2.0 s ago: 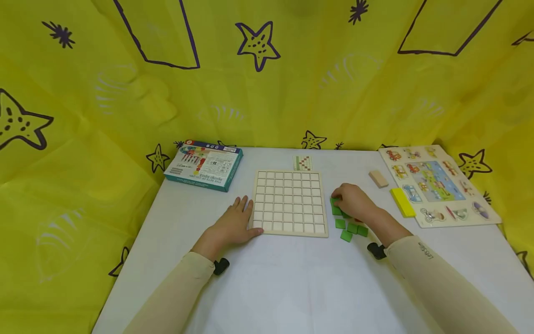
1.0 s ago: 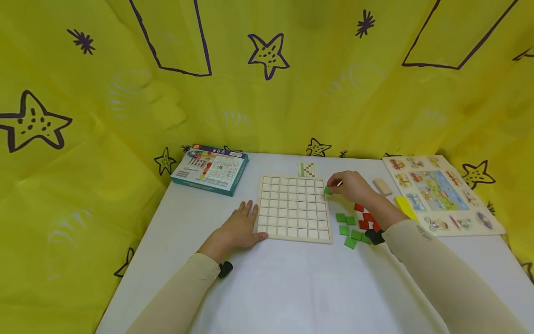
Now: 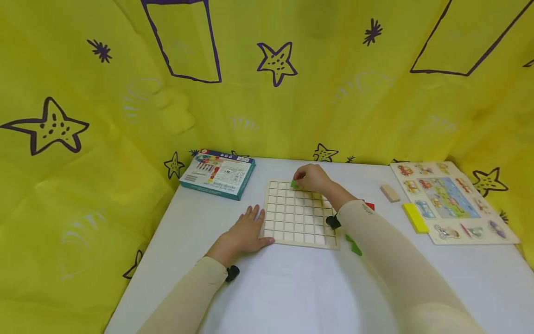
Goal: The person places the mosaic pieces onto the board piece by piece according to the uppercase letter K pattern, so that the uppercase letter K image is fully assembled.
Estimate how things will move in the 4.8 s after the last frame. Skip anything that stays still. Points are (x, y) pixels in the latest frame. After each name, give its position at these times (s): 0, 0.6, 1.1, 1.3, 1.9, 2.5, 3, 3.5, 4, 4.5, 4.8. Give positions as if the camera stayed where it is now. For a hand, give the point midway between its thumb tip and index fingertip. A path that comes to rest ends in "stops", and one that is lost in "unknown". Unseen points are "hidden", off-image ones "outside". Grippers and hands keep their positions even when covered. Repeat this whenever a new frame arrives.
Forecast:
green square mosaic tile: (295, 185) (282, 184) stops
green square mosaic tile: (348, 223) (348, 223) (348, 223) (348, 223) (348, 223) (348, 223) (348, 223) (348, 221) (348, 221) (346, 220) (342, 208)
right hand: (299, 183) (286, 183) (285, 183) (285, 183) (292, 181) (328, 190) (348, 207) (350, 222) (350, 224) (350, 219) (347, 207)

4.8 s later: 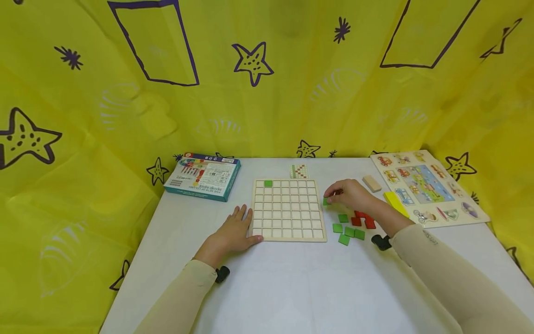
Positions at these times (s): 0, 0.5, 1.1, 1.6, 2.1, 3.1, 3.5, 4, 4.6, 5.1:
green square mosaic tile: (325, 201) (309, 184) (287, 180) (277, 183) (267, 189) stops
right hand: (330, 200) (312, 184) (290, 178) (280, 180) (269, 185) (268, 189) (275, 186) (305, 195) (339, 216) (345, 219)

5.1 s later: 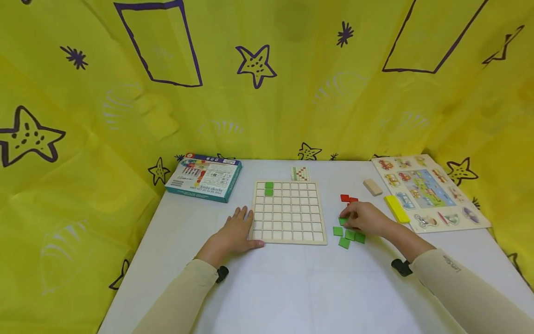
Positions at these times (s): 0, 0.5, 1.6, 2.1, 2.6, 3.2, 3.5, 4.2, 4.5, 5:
green square mosaic tile: (343, 222) (343, 221) (335, 208) (313, 195) (292, 193) (276, 193) (272, 196) (268, 198) stops
right hand: (346, 222) (346, 222) (340, 206) (318, 194) (296, 192) (280, 191) (275, 194) (271, 197) stops

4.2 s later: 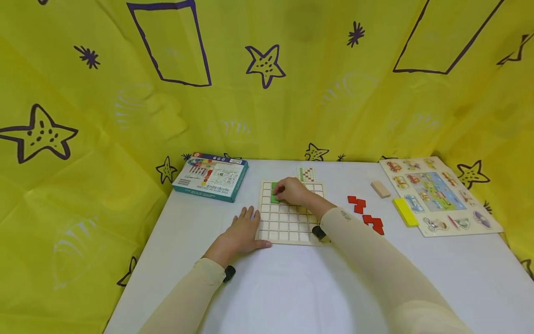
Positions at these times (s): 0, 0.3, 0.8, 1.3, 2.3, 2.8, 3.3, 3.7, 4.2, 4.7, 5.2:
green square mosaic tile: (345, 233) (345, 233) (345, 233) (345, 233) (345, 233) (345, 232) (342, 233) (333, 222) (311, 215) (287, 208) (277, 208)
right hand: (278, 198) (278, 199) (278, 198) (301, 203) (345, 230) (347, 234) (346, 232) (338, 221) (314, 213) (291, 206) (280, 206)

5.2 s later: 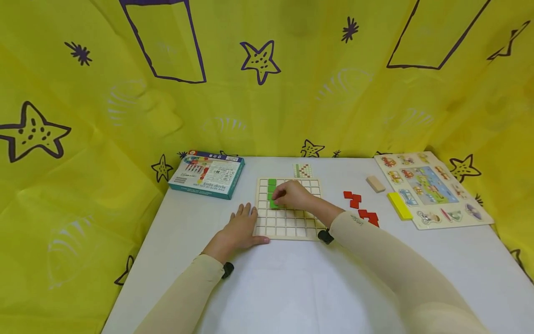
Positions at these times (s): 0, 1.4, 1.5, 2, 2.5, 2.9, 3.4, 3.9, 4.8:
green square mosaic tile: (348, 238) (348, 238) (348, 238) (348, 238) (348, 238) (348, 238) (348, 238) (347, 237) (336, 220)
right hand: (277, 202) (274, 204) (274, 204) (288, 205) (315, 213) (331, 222) (343, 235) (347, 239) (340, 220)

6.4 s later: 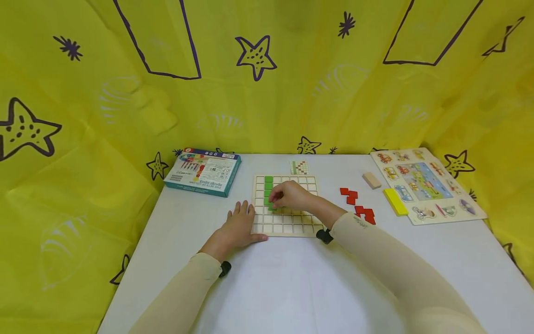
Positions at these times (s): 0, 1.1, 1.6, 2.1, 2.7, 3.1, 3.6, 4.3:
right hand: (274, 206) (269, 209) (269, 209) (284, 200) (326, 213) (350, 223) (361, 231) (362, 231)

